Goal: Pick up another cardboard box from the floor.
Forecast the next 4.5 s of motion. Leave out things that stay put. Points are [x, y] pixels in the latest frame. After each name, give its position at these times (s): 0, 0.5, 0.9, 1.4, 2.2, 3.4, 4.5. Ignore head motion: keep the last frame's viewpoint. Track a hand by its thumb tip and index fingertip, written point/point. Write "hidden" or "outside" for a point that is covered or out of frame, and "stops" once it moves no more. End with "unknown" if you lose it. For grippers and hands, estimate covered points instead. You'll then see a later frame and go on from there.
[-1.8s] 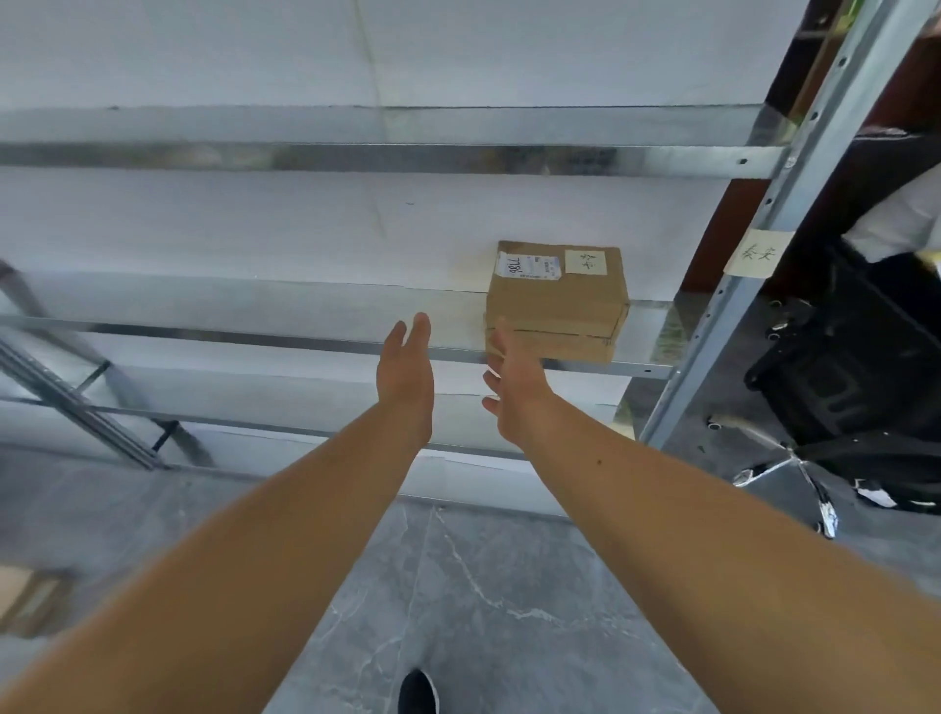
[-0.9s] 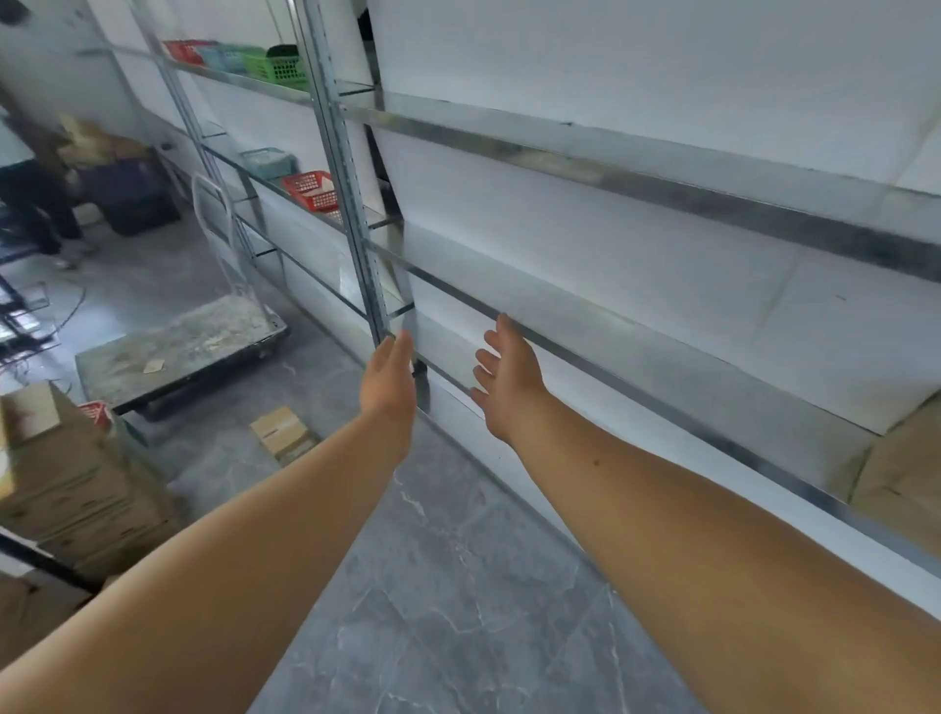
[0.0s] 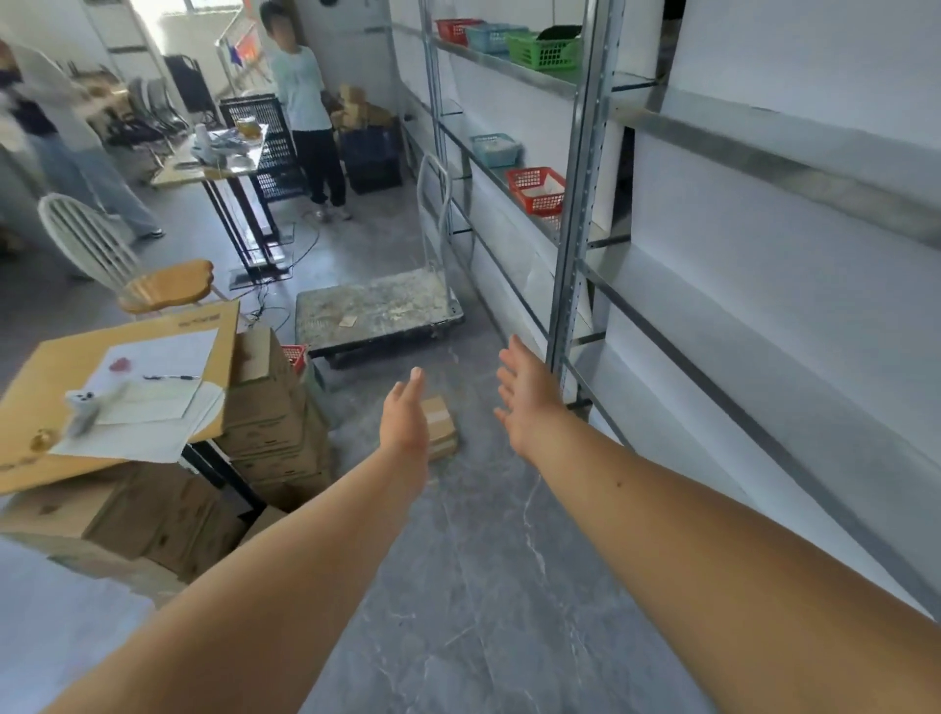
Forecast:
left hand: [417, 368]/[403, 382] [403, 319]/[391, 338] [367, 278]/[366, 309] [356, 276]/[347, 293] [395, 294]/[393, 310] [408, 404]/[410, 420] [400, 393]/[405, 405]
right hand: [505, 334]/[498, 350] [453, 294]/[449, 314] [409, 267]/[412, 289] [396, 253]/[401, 275] [426, 276]/[429, 294] [446, 398]/[443, 400] [438, 393]/[441, 401]

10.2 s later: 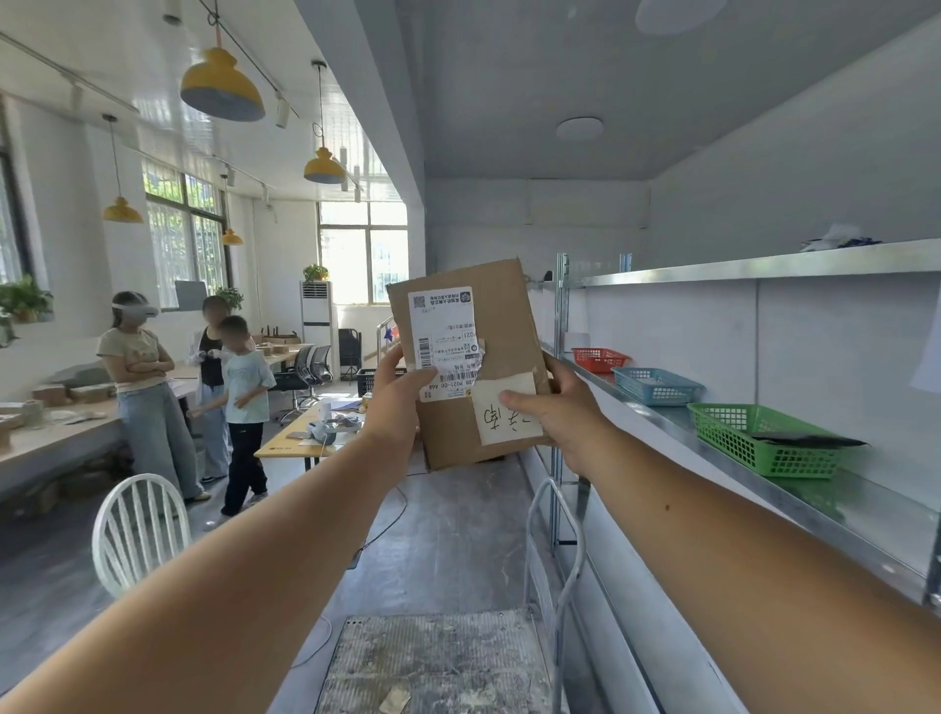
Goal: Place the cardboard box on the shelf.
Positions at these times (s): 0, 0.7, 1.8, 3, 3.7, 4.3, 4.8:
small cardboard box with white tape and 济南 note: [470, 362] [460, 372] [481, 358] [502, 340] [488, 359] [491, 368] [507, 380]
left hand: [431, 378]/[418, 344] [331, 313]/[406, 337] [378, 420]/[399, 394] [409, 367]/[418, 374] [393, 332]/[439, 353] [406, 340]/[468, 360] [434, 349]/[488, 368]
right hand: [496, 397]/[522, 354] [499, 394]/[543, 370] [524, 372]/[542, 375] [526, 338]/[531, 332] [568, 326]/[514, 348] [568, 329]/[514, 350] [576, 345]/[527, 364]

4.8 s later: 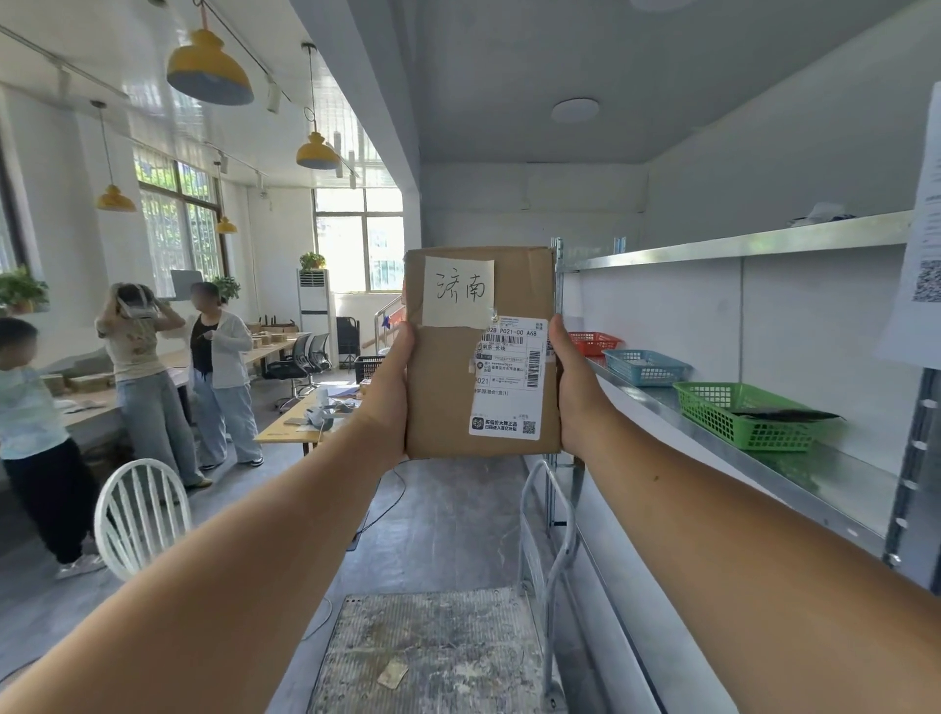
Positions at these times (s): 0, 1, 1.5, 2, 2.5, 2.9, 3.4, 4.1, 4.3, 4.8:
small cardboard box with white tape and 济南 note: [482, 353] [696, 414] outside hidden hidden hidden hidden hidden hidden hidden
left hand: [409, 323]/[464, 342] [605, 366]/[644, 391] [894, 435]/outside unknown
right hand: [549, 320]/[503, 339] [794, 380]/[745, 412] outside unknown

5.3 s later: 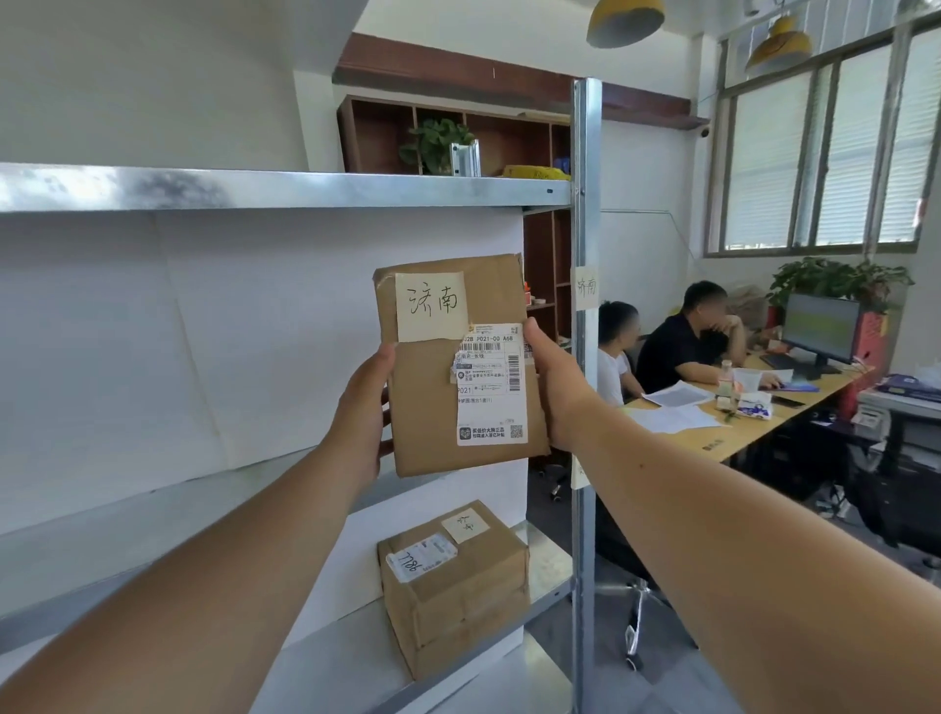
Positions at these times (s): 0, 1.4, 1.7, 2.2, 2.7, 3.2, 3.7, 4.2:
small cardboard box with white tape and 济南 note: [460, 365] [518, 351] [519, 350] [483, 364] [480, 348] [476, 382] [466, 390] [452, 386]
left hand: [389, 336]/[411, 351] [472, 330]/[473, 350] [475, 324]/[475, 340] [437, 312]/[418, 349] [451, 335]/[436, 330] [472, 396]/[426, 368] [464, 387]/[423, 368] [442, 379]/[405, 363]
right hand: [521, 324]/[494, 352] [569, 309]/[532, 339] [572, 311]/[535, 342] [530, 361]/[521, 343] [500, 340]/[517, 363] [490, 351]/[524, 434] [476, 371]/[482, 431] [477, 362]/[484, 394]

